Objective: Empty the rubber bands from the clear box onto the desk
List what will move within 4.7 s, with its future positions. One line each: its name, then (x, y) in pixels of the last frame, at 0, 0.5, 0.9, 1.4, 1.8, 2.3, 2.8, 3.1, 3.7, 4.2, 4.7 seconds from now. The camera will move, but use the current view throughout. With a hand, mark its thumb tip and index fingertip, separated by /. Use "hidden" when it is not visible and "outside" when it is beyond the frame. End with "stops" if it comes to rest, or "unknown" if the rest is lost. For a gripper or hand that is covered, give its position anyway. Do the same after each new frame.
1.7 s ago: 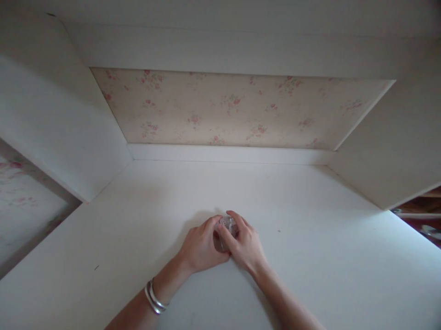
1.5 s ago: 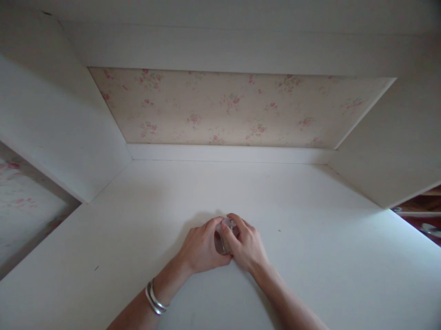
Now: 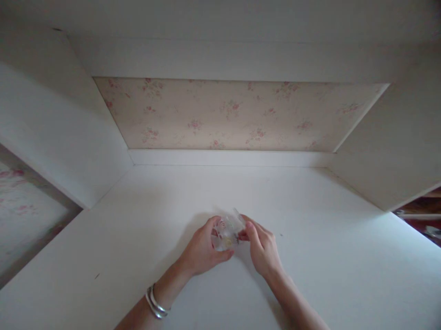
clear plastic box: (223, 236) (218, 224) (222, 229) (229, 233) (227, 232) (227, 232) (180, 195) (161, 179) (161, 174) (214, 220) (216, 223)
clear plastic box lid: (236, 223) (246, 218) (237, 227) (236, 232) (236, 232) (234, 231) (241, 216) (238, 217) (237, 219) (243, 211) (222, 218)
bunch of small colored rubber bands: (225, 237) (219, 224) (224, 229) (232, 233) (231, 232) (230, 232) (183, 198) (162, 183) (167, 186) stops
left hand: (231, 252)/(222, 220) (225, 238)/(212, 209) (229, 247)/(220, 211) (233, 257)/(224, 217) (232, 251)/(222, 215) (232, 250)/(221, 216) unknown
right hand: (247, 223)/(238, 218) (258, 212)/(250, 217) (244, 218)/(239, 218) (242, 220)/(233, 220) (242, 220)/(233, 219) (243, 220)/(237, 215) (257, 215)/(255, 208) (253, 216)/(251, 210) (251, 216)/(249, 212) (257, 212)/(255, 211) (237, 236)/(228, 227)

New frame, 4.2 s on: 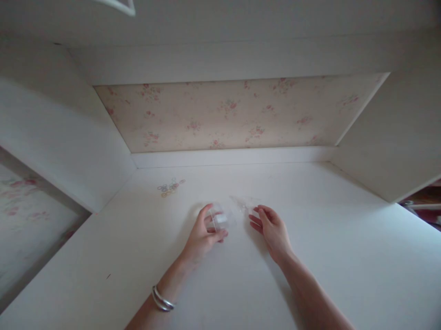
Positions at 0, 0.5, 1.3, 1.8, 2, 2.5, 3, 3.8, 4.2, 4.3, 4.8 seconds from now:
clear plastic box: (218, 219) (219, 222) (220, 222) (220, 225) (225, 227) (227, 229) (228, 229) (223, 234) stops
clear plastic box lid: (245, 209) (225, 216) (224, 219) (222, 222) (226, 225) (228, 227) (228, 227) (223, 231) stops
left hand: (227, 232)/(213, 206) (228, 240)/(217, 209) (219, 227)/(215, 209) (215, 218)/(214, 210) (217, 221)/(216, 211) (218, 222)/(217, 210) (217, 222)/(220, 212) (219, 220)/(218, 214) (217, 220)/(219, 216) (216, 219)/(219, 216) (216, 220)/(219, 212)
right hand: (259, 209)/(258, 208) (240, 233)/(231, 225) (238, 239)/(227, 231) (236, 235)/(229, 221) (237, 228)/(233, 215) (238, 226)/(235, 211) (238, 226)/(236, 212) (226, 252)/(232, 217) (224, 254)/(231, 220) (224, 253)/(231, 219) (230, 236)/(230, 218)

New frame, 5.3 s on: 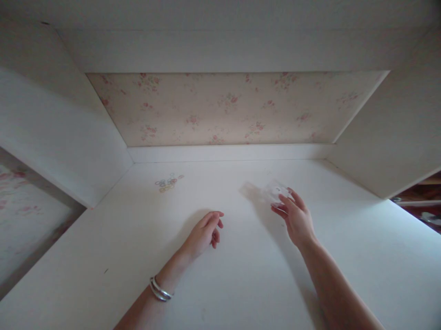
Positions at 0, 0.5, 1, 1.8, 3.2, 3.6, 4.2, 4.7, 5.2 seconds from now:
clear plastic box: (279, 195) (288, 192) (298, 189) stops
clear plastic box lid: (279, 192) (288, 190) (298, 187) stops
bunch of small colored rubber bands: (167, 183) (167, 183) (167, 183) (167, 183) (167, 183) (169, 179) (185, 195) (196, 213) (207, 217)
left hand: (219, 214)/(224, 216) (223, 219)/(227, 223) (224, 223)/(227, 228) (228, 226)/(228, 236) (177, 194)/(178, 195) (172, 179)/(165, 174) (185, 187)/(188, 190) (194, 200)/(193, 193) (221, 207)/(216, 210)

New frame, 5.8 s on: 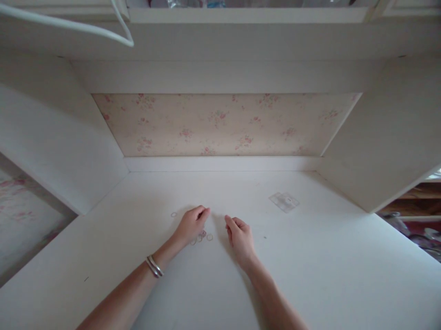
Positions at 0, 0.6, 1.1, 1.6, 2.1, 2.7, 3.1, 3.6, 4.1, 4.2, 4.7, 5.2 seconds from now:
bunch of small colored rubber bands: (202, 236) (202, 236) (209, 229) (201, 235) (200, 234) (205, 227) (206, 224) stops
left hand: (210, 211)/(209, 220) (187, 217)/(187, 214) (207, 230)/(211, 228) (197, 226)/(201, 221) (195, 243)/(204, 229) (203, 235)/(204, 223) (205, 234)/(207, 224) (199, 226)/(198, 220) (199, 231)/(199, 221) (200, 231)/(200, 221) (198, 227)/(202, 228) (198, 229)/(201, 232)
right hand: (227, 216)/(227, 231) (228, 215)/(228, 230) (228, 218)/(229, 232) (220, 226)/(221, 237) (207, 243)/(203, 226) (217, 233)/(217, 227) (214, 226)/(211, 224) (214, 227)/(212, 226) (211, 228)/(214, 221) (206, 231)/(214, 220) (224, 220)/(221, 221) (222, 225)/(218, 222)

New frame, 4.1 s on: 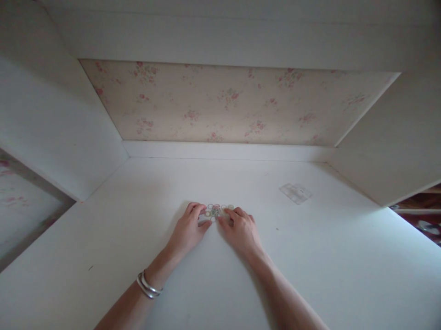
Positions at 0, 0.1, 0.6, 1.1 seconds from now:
left hand: (208, 220)/(208, 210) (208, 221)/(209, 210) (207, 216)/(210, 217) (207, 218)/(209, 221)
right hand: (221, 218)/(223, 210) (216, 220)/(223, 209) (235, 209)/(231, 210) (232, 215)/(227, 211)

